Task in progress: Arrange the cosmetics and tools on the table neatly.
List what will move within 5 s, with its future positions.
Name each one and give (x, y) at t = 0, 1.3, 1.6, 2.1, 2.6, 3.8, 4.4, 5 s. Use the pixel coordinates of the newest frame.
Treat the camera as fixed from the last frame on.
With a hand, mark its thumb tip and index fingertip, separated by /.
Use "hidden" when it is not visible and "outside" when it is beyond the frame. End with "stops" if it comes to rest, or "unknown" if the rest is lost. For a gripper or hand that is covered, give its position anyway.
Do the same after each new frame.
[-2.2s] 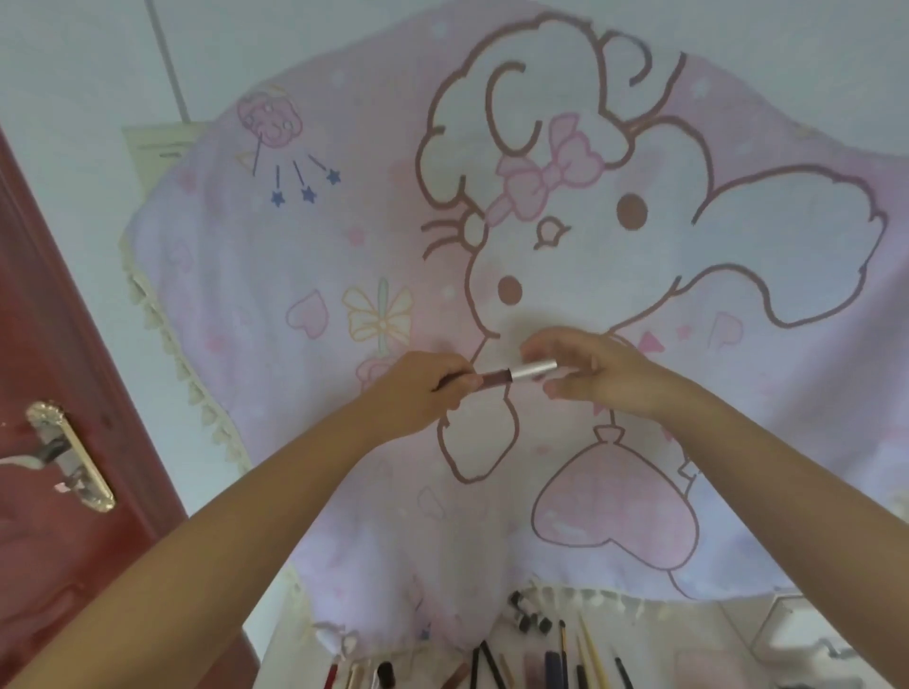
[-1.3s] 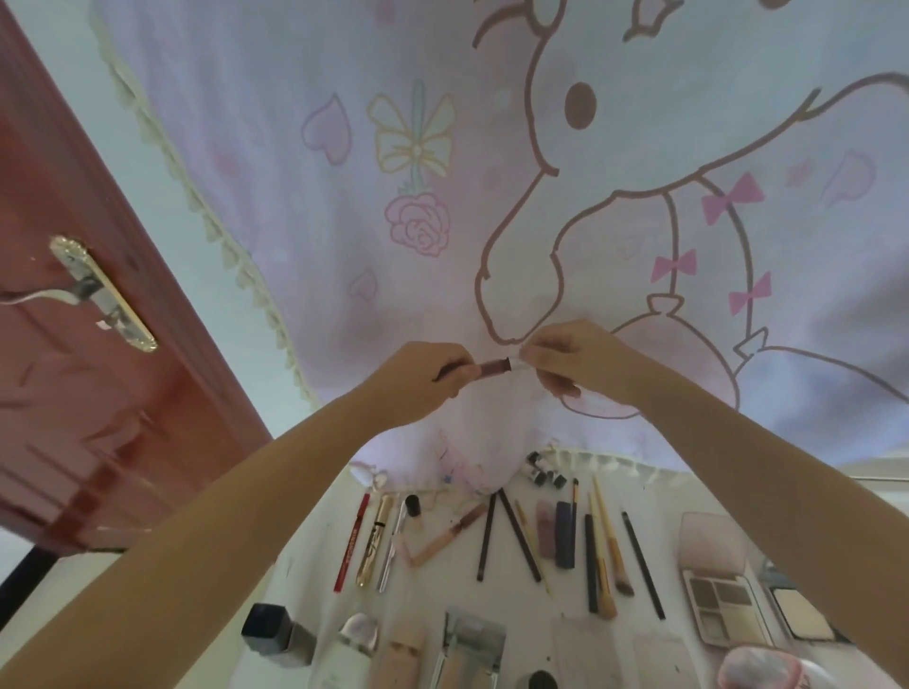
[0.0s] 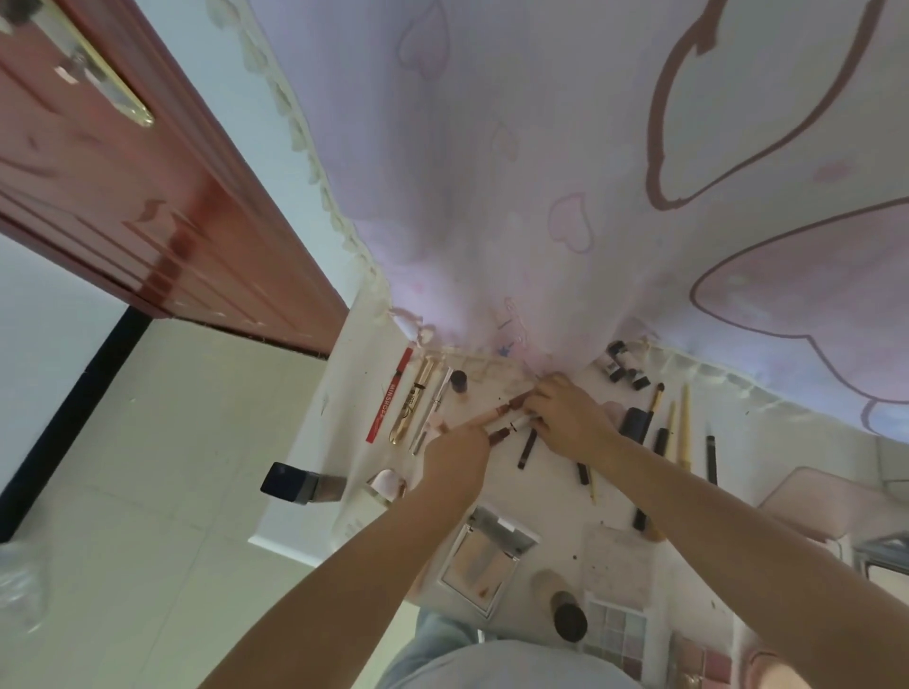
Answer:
slim black eyeliner pen: (528, 446) outside hidden hidden hidden (456, 338) (355, 392) (366, 400)
left hand: (466, 438)/(482, 414) (766, 121)/(770, 134) outside outside outside (413, 298)/(417, 294) (325, 343)/(344, 341) (377, 366)/(388, 356)
right hand: (532, 421)/(524, 407) outside unknown

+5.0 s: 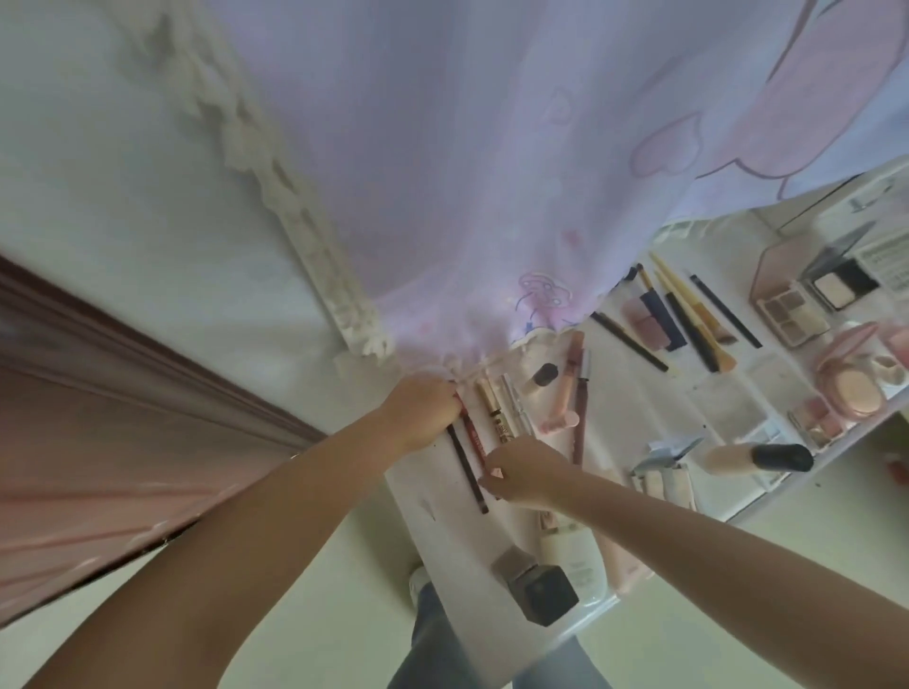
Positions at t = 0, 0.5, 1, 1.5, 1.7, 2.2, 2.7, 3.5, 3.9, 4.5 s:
slim black eyeliner pen: (466, 465) (458, 432) stops
long black eyebrow pencil: (629, 341) (629, 341) (612, 323) (736, 341) (812, 275) (878, 172) (890, 161) (777, 251) (638, 357) (461, 475)
left hand: (448, 426)/(440, 411) (513, 417)/(521, 399) (607, 316)/(583, 301) (687, 315)/(665, 274) (760, 306)/(733, 273) (878, 161)/(815, 184) (755, 198)/(756, 92) (690, 299)/(655, 269) (588, 378)/(566, 378) (378, 434)/(389, 428)
right hand: (476, 468)/(486, 475) (652, 374)/(654, 374) (643, 345)/(628, 345) (764, 305)/(807, 306) (834, 245)/(851, 259) (894, 169)/(857, 171) outside (802, 247)/(826, 253) (666, 346)/(681, 352) (450, 481)/(472, 476)

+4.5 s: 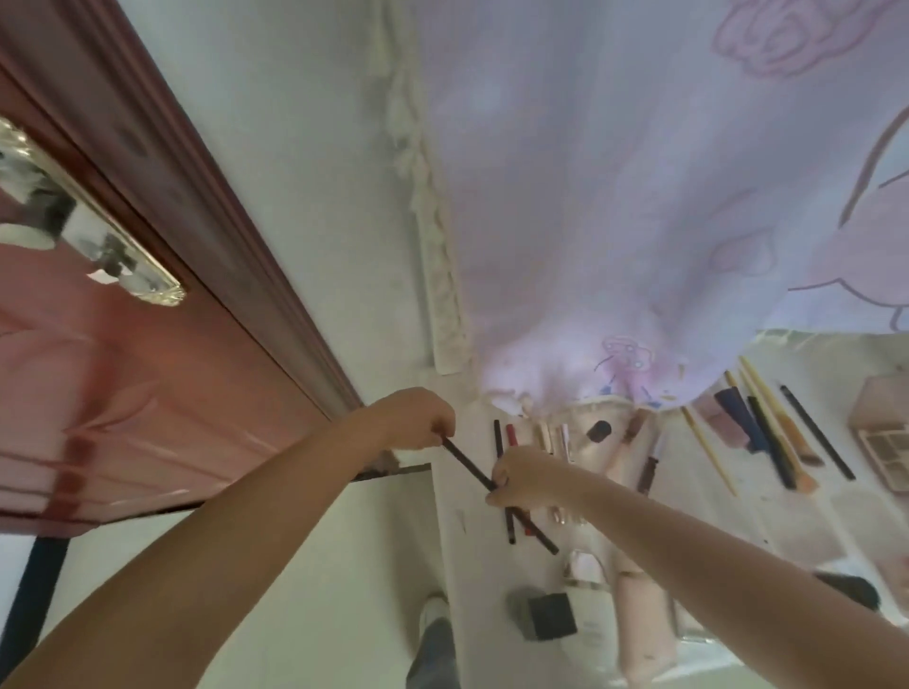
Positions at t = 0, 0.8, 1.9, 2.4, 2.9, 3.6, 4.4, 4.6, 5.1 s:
long black eyebrow pencil: (497, 493) (502, 516) (491, 498) stops
pink lip tint tube: (719, 420) (719, 420) hidden (780, 401) outside outside (895, 336) (891, 344) (861, 356)
left hand: (438, 434)/(447, 436) (487, 429)/(493, 435) (659, 409)/(649, 390) (763, 415)/(717, 376) (897, 158)/(883, 209) outside (873, 333)/(800, 351) outside/(783, 360) (840, 348)/(780, 365)
right hand: (486, 495)/(506, 501) (502, 497)/(506, 512) (719, 413)/(713, 395) (794, 384)/(797, 389) outside outside (875, 344)/(881, 306) (863, 310)/(883, 354) (843, 327)/(853, 355)

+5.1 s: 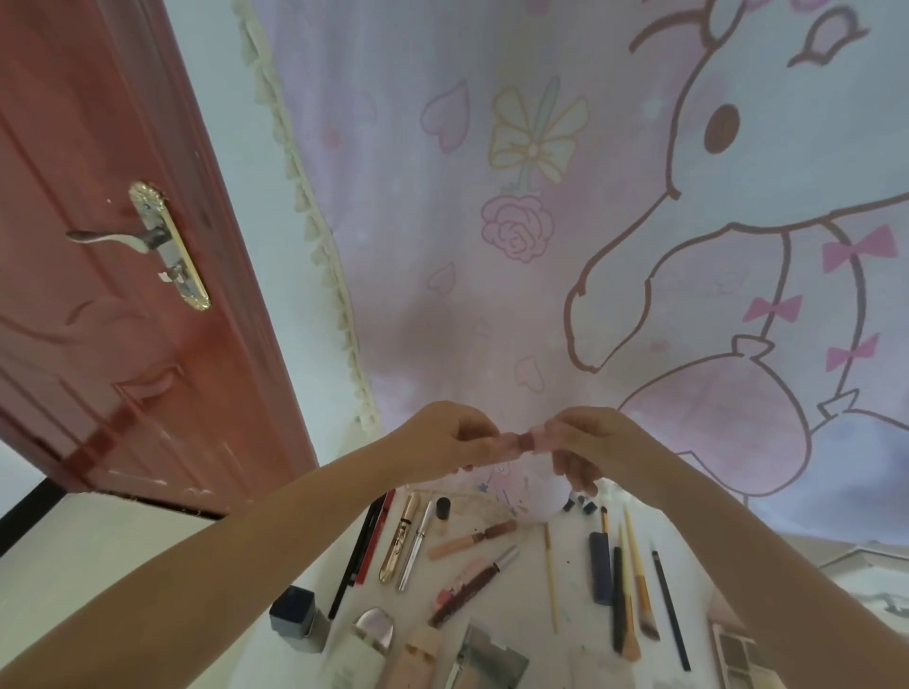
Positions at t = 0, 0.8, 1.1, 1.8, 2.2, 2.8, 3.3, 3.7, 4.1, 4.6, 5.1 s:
pink lip tint tube: (521, 442) (432, 575) (413, 576) (427, 567) stops
small pale bottle with black cap: hidden hidden hidden hidden (587, 509) (668, 419) (662, 357) (662, 297) (640, 305) (624, 321) (596, 351)
left hand: (519, 437)/(505, 450) (366, 513)/(362, 507) (360, 508)/(360, 497) (465, 480)/(469, 473) (528, 497)/(536, 467) (638, 381)/(645, 409) (630, 322)/(635, 368) (635, 256)/(625, 305) (597, 252)/(600, 305) (592, 268)/(594, 324) (566, 305)/(567, 362)
right hand: (533, 427)/(536, 449) (426, 563)/(434, 574) (405, 555)/(417, 545) (575, 507)/(577, 510) (590, 510)/(594, 516) (696, 403)/(688, 434) (722, 295)/(689, 365) (685, 254)/(680, 305) (686, 271)/(679, 318) (657, 299)/(658, 344) (616, 353)/(618, 351)

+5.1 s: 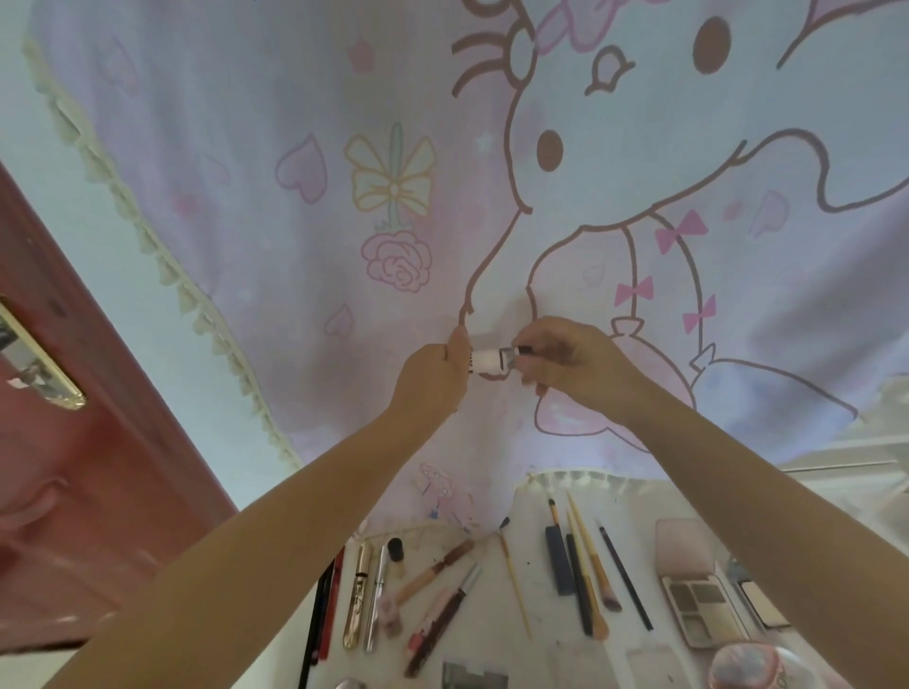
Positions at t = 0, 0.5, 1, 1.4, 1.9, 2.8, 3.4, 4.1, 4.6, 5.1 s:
small pale bottle with black cap: (493, 361) (494, 375) (493, 394) (471, 454) (424, 586) hidden hidden hidden (408, 598) (408, 598)
small pale bottle with black cap: hidden hidden hidden hidden hidden hidden (526, 519) (564, 485) (501, 466) (471, 477)
left hand: (458, 323)/(469, 377) (456, 343)/(466, 391) (459, 363)/(468, 411) (435, 417)/(442, 458) (332, 585)/(331, 575) (414, 534)/(404, 522) (469, 522)/(462, 531) (543, 450)/(543, 489) (471, 438)/(480, 486) (430, 449)/(431, 501)
right hand: (510, 359)/(509, 358) (510, 383)/(497, 351) (500, 398)/(491, 371) (484, 455)/(478, 456) (422, 577)/(432, 584) (506, 530)/(509, 521) (533, 519)/(544, 532) (577, 452)/(577, 499) (518, 465)/(505, 457) (476, 488)/(467, 448)

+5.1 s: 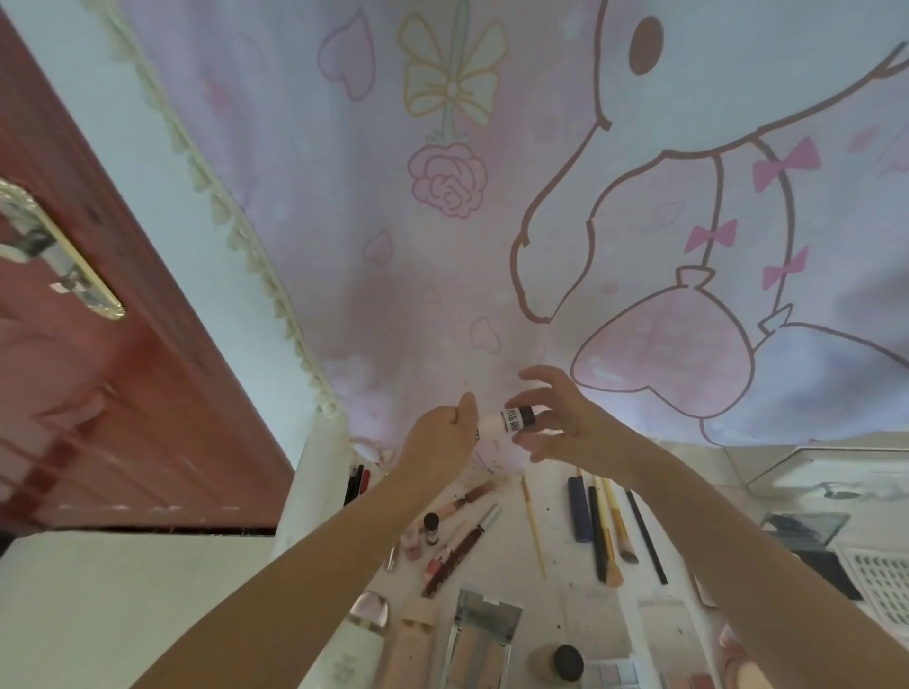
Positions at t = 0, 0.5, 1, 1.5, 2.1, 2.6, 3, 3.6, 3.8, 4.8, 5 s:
small pale bottle with black cap: (507, 420) (474, 448) (462, 485) (452, 481) (439, 490) (440, 488) (440, 488) (440, 488) (440, 488) hidden hidden
dark navy lipstick tube: (579, 509) (579, 509) (579, 509) (579, 509) (579, 509) (579, 509) (579, 509) (600, 472) (579, 476) (502, 482) (472, 494)
left hand: (466, 388)/(465, 440) (445, 416)/(446, 470) (393, 463)/(391, 485) (364, 507)/(323, 490) (365, 511)/(322, 505) (366, 500)/(326, 492) (416, 480)/(397, 476) (542, 479)/(525, 453) (561, 501)/(556, 478) (481, 491)/(483, 489) (454, 499)/(456, 493)
right hand: (512, 432)/(507, 391) (480, 439)/(470, 440) (469, 476)/(470, 484) (445, 476)/(453, 480) (430, 483)/(437, 487) (475, 493)/(470, 471) (567, 511)/(582, 496) (595, 479)/(603, 459) (581, 475)/(580, 467) (526, 466)/(520, 473) (498, 491)/(482, 483)

